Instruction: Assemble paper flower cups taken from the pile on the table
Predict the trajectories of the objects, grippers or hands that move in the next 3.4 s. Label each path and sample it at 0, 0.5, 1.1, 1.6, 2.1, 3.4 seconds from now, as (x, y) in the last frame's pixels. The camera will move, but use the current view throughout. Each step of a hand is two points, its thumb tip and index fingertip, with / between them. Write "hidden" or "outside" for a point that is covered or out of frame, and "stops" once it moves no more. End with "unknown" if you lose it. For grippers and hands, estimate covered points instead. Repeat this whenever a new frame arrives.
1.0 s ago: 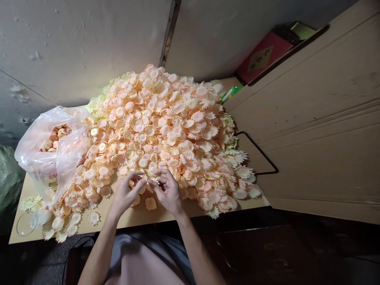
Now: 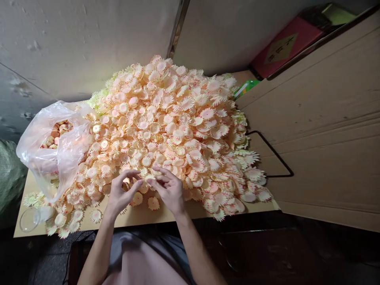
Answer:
peach paper flower cup: (147, 175) (146, 178) (140, 182) (145, 181) (146, 183) (150, 180)
left hand: (142, 181)/(140, 176) (139, 178)/(139, 178) (142, 183)/(136, 171) (144, 185)/(143, 184) (146, 183)/(140, 182) (142, 181)/(140, 174)
right hand: (148, 179)/(151, 169) (152, 179)/(155, 176) (142, 193)/(145, 181) (148, 184)/(147, 183) (147, 187)/(149, 178) (151, 181)/(164, 176)

